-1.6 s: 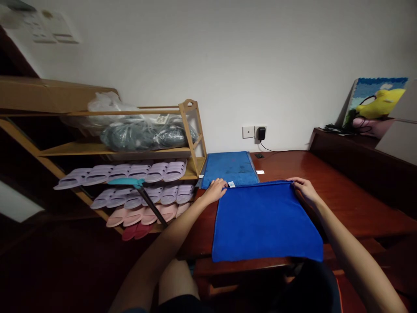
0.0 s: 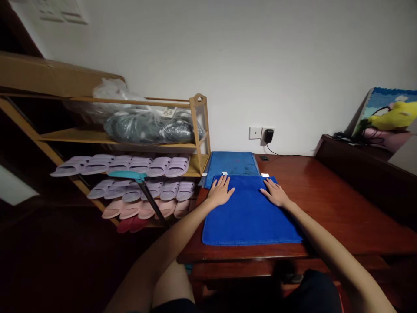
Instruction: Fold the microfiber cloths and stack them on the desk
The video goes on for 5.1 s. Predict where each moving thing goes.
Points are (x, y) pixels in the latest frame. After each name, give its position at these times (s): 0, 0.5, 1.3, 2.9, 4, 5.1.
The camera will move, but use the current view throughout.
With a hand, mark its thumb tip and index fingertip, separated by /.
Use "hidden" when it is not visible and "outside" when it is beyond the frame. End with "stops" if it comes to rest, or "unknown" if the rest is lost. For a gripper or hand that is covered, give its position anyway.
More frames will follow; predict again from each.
royal blue microfiber cloth: (250, 209) (247, 210) (252, 210) (274, 210) (285, 216) (282, 213)
left hand: (234, 188)/(230, 178) (234, 188)/(230, 178) (210, 230)/(205, 235) (217, 234)/(222, 215) (230, 228)/(233, 209) (215, 170)/(215, 170)
right hand: (261, 189)/(264, 180) (282, 230)/(277, 210) (213, 249)/(216, 237) (361, 219)/(369, 217) (331, 196)/(335, 190) (331, 197)/(335, 192)

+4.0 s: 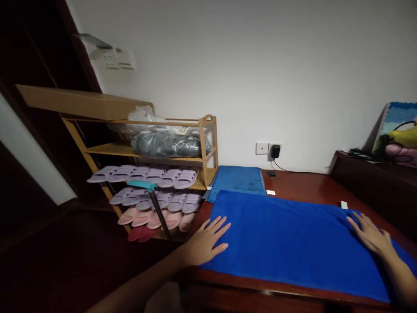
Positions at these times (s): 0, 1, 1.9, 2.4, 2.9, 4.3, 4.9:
royal blue microfiber cloth: (290, 241) (287, 237) (282, 240) (277, 239) (277, 241) (285, 242) (278, 242)
left hand: (226, 247)/(232, 226) (219, 184)/(219, 184) (216, 250)/(225, 227) (213, 239)/(219, 216) (222, 212)/(227, 200) (236, 205)/(233, 194) (280, 211)/(279, 202)
right hand: (350, 222)/(356, 215) (351, 224)/(357, 217) (332, 213)/(335, 207) unknown

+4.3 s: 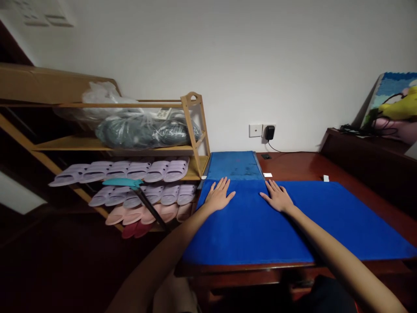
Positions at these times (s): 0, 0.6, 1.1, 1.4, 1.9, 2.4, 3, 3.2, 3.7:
left hand: (234, 191)/(230, 180) (279, 191)/(277, 183) (287, 191)/(278, 181) stops
right hand: (261, 192)/(266, 181) (281, 255)/(287, 233) (314, 247)/(318, 223) (348, 235)/(340, 215) (362, 236)/(347, 224) (360, 236)/(346, 223) (323, 192)/(324, 184) (324, 193)/(325, 185) (317, 218)/(321, 202)

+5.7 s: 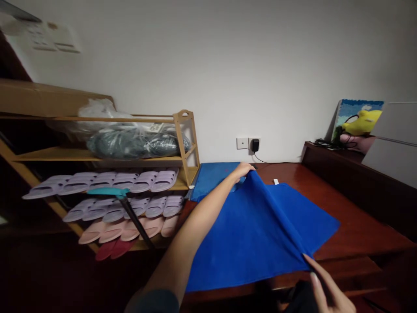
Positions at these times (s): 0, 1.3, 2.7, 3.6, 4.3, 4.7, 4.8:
royal blue microfiber cloth: (257, 228) (259, 181) (248, 177) (238, 216) (236, 230) (237, 223) (236, 223)
left hand: (256, 170)/(254, 173) (215, 144)/(216, 137) (200, 136)/(200, 139) (166, 151)/(168, 159) (206, 184)/(204, 189) (206, 181)/(206, 185) (206, 183)/(207, 185)
right hand: (314, 270)/(313, 256) (319, 145)/(320, 140) (304, 142)/(304, 144) (320, 160)/(320, 156) (260, 185)/(264, 190) (259, 183)/(259, 186) (258, 184)/(258, 187)

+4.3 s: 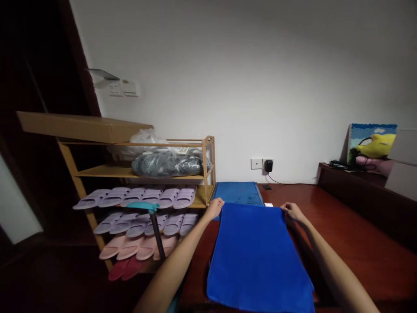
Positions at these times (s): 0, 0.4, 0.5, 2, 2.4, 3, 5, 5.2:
royal blue microfiber cloth: (256, 252) (255, 245) (255, 245) (254, 243) (254, 242) (253, 238) (256, 255) (256, 259)
left hand: (226, 201)/(224, 206) (224, 199)/(225, 203) (225, 200)/(225, 203) (219, 268)/(225, 254) (216, 274)/(225, 260) (221, 248)/(222, 245) (218, 278)/(220, 289) (236, 228)/(238, 221)
right hand: (279, 205)/(283, 210) (276, 203)/(276, 206) (275, 204)/(276, 207) (299, 267)/(296, 257) (300, 278)/(295, 258) (299, 254)/(295, 247) (304, 258)/(297, 251) (275, 218)/(276, 210)

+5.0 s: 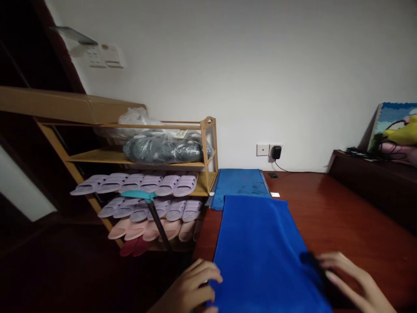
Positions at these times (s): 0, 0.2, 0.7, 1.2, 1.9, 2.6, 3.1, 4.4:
left hand: (220, 285)/(223, 296) (241, 223)/(243, 215) (245, 207)/(242, 196) (246, 205)/(242, 194) unknown
right hand: (320, 261)/(310, 251) (285, 212)/(285, 202) (273, 206)/(275, 195) (269, 209)/(272, 197) unknown

